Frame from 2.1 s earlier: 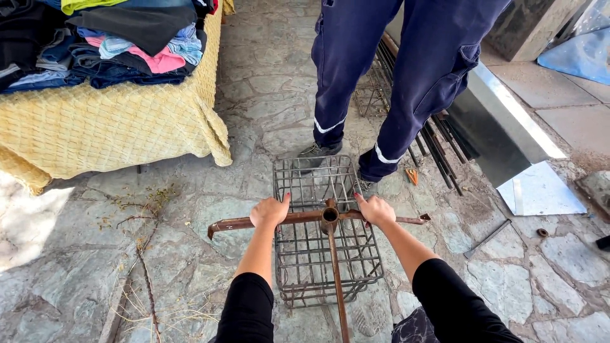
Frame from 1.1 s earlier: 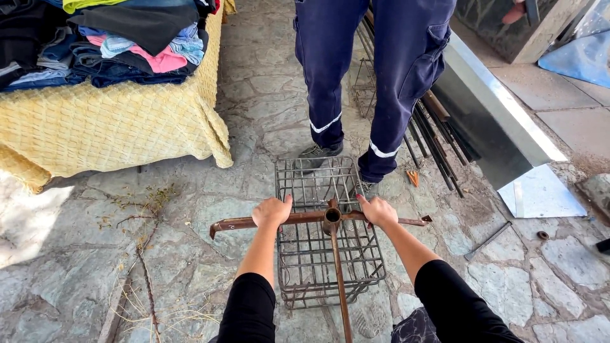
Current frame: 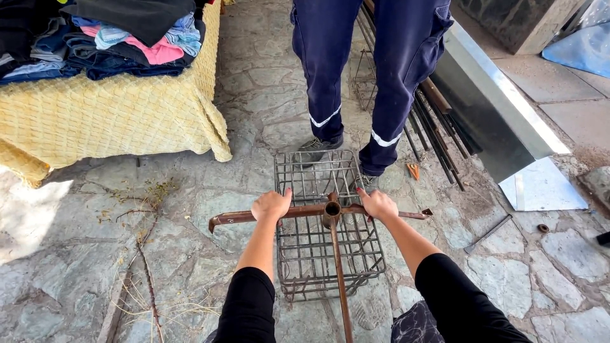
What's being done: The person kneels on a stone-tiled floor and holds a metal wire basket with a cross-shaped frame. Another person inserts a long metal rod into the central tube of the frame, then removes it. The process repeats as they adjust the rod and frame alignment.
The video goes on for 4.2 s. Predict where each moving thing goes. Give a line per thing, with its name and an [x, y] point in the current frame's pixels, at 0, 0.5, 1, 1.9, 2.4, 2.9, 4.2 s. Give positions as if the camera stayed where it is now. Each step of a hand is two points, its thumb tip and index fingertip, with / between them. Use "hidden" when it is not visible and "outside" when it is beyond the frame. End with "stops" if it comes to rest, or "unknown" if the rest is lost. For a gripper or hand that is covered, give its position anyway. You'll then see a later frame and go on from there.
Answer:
left hand: [293, 191]/[279, 205] [293, 191]/[279, 205] [293, 190]/[279, 206] [289, 194]/[278, 205] [289, 193]/[278, 206] [288, 195]/[279, 206] [288, 193]/[276, 189]

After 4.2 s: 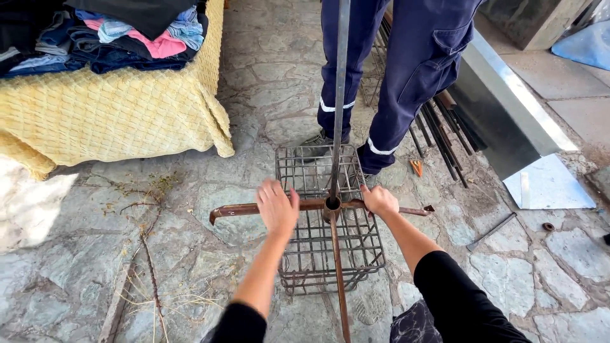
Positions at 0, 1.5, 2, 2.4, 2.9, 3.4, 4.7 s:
left hand: [290, 187]/[278, 183] [373, 295]/[373, 259] [375, 288]/[373, 263] [389, 300]/[368, 268] [392, 302]/[364, 272] stops

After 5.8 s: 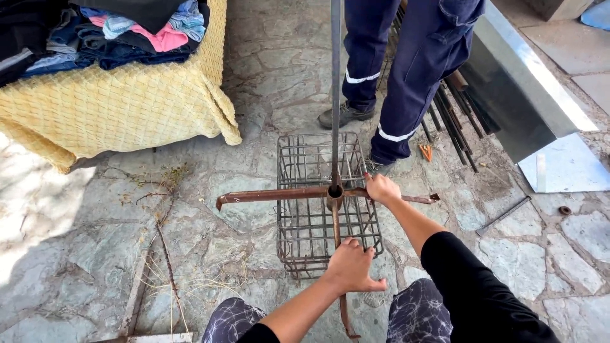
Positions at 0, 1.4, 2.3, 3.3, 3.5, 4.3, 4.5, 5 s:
rusty cross-shaped metal frame: [335, 193] [328, 197] [329, 197] [321, 200] [321, 200] [321, 200] [321, 200] hidden
left hand: [390, 285]/[366, 254] [389, 280]/[362, 264] [386, 270]/[367, 255] [270, 255]/[274, 242] [193, 267]/[229, 238] [195, 250]/[241, 217] [271, 229]/[276, 208] [343, 241]/[312, 208]
right hand: [367, 172]/[372, 191] [366, 170]/[373, 190] [373, 166]/[377, 185] [422, 185]/[407, 187] [477, 216]/[438, 205] [472, 213]/[432, 202] [408, 205]/[383, 204] [359, 230]/[349, 222]

